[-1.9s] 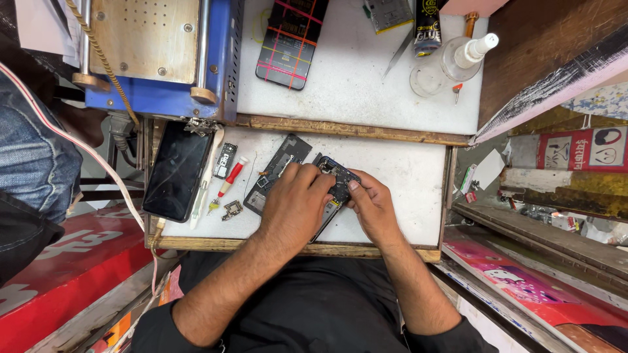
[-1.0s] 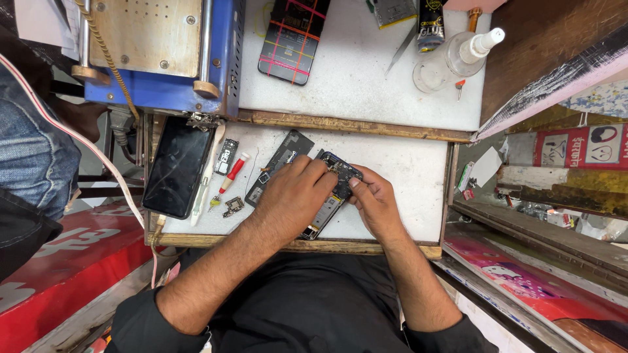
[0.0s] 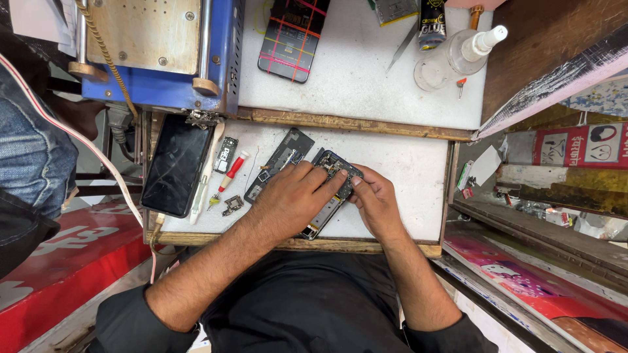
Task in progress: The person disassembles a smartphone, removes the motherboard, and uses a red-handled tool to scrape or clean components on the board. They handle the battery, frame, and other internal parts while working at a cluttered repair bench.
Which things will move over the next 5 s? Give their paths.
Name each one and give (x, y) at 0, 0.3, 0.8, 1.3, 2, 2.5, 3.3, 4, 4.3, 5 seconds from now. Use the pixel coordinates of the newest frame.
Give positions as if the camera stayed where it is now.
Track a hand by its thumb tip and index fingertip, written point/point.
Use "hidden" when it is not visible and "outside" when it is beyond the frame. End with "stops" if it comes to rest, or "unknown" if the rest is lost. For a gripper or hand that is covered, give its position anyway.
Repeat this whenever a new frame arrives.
opened smartphone with exposed board and battery: (323, 195) (322, 195) (325, 194) (330, 198) (328, 203) (326, 210) (329, 218) (346, 202) (360, 191) (355, 191)
left hand: (324, 195)/(341, 173) (325, 194)/(341, 173) (329, 193)/(340, 174) (328, 197)/(340, 175) (328, 197)/(340, 177) (329, 201)/(340, 156) (320, 199)/(330, 193) (311, 212)/(310, 199) (225, 186)/(221, 175) (225, 178)/(216, 160)
right hand: (355, 177)/(342, 166) (356, 180)/(343, 169) (357, 183)/(346, 163) (352, 182)/(342, 164) (351, 185)/(342, 168) (347, 195)/(341, 170) (345, 203)/(340, 171) (353, 186)/(350, 161) (345, 172)/(346, 161) (344, 176)/(345, 170)

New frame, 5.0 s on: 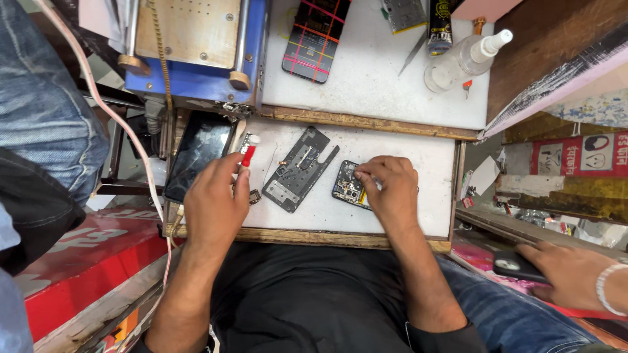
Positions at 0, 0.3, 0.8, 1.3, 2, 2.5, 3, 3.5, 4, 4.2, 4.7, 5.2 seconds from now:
red-handled screwdriver with white cap: (245, 161) (245, 172) (290, 163) (298, 160) (317, 189) (346, 193) (333, 194) (336, 198) (332, 210) (302, 204) (335, 196) (340, 193)
left hand: (248, 174)/(240, 157) (253, 180)/(241, 167) (296, 170)/(290, 157) (309, 169)/(298, 155) (327, 197)/(327, 178) (346, 199)/(343, 186) (333, 197)/(335, 185) (332, 199)/(336, 186) (333, 212)/(338, 198) (320, 209)/(326, 195) (351, 197)/(343, 184) (349, 198)/(340, 184)
right hand: (359, 175)/(360, 170) (362, 191)/(354, 173) (365, 197)/(349, 175) (370, 196)/(355, 177) (366, 195)/(359, 178) (361, 198)/(361, 183) (358, 201)/(360, 183) (357, 201)/(359, 183) (371, 198)/(359, 182) (369, 199)/(359, 183) (364, 207)/(360, 183) (365, 206)/(360, 183)

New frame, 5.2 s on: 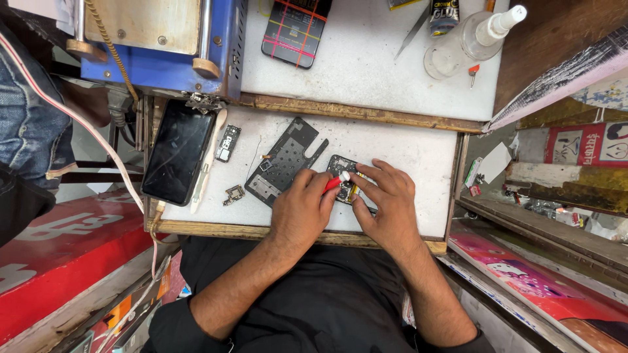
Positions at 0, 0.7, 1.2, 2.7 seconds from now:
left hand: (338, 192)/(329, 177) (336, 197)/(326, 178) (325, 198)/(326, 182) (330, 202)/(329, 182)

